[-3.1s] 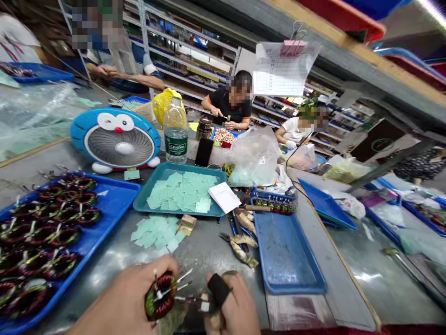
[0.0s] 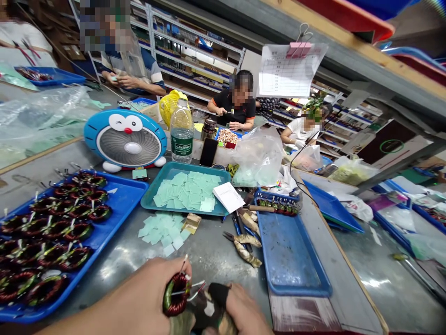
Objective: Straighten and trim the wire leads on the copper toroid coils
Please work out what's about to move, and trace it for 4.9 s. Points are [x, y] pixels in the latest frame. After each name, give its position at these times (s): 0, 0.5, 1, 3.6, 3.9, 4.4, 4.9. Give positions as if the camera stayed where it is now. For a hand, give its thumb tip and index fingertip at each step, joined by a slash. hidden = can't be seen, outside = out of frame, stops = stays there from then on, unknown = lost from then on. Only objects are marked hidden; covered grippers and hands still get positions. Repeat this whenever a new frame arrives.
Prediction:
copper toroid coil: [176, 294] [184, 288] [177, 275] [166, 299] [171, 303] [176, 302] [169, 298]
pliers with white tape on jaws: [206, 307] [211, 297] [210, 288] [230, 296] [207, 274] [203, 280] [208, 300]
left hand: [187, 326]/[177, 308] [194, 311]/[188, 305] [177, 292]/[175, 285] outside/[178, 299] outside/[195, 306] [184, 334]/[194, 313] [174, 331]/[185, 307]
right hand: [195, 333]/[201, 298] [221, 313]/[212, 297] [216, 301]/[209, 270] [230, 305]/[225, 280] [227, 294]/[217, 286] [227, 301]/[217, 291] [222, 310]/[212, 280]

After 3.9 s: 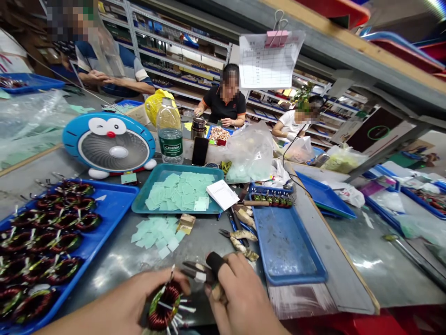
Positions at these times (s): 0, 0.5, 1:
pliers with white tape on jaws: [201, 274] [198, 280] [204, 299]
left hand: outside/[190, 306] [179, 334]/[190, 313] [170, 333]/[181, 308]
right hand: [223, 291]/[212, 284] [224, 298]/[212, 289] [220, 307]/[207, 279]

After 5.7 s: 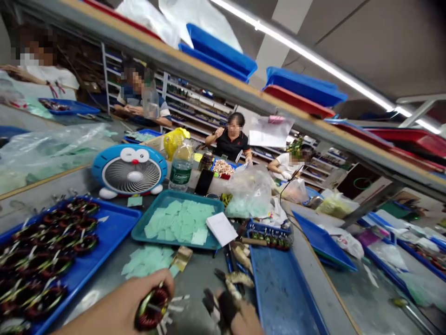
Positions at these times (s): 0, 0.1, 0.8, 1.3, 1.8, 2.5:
copper toroid coil: hidden [156, 309] outside outside outside outside
pliers with white tape on jaws: hidden [207, 306] [192, 328] outside outside outside

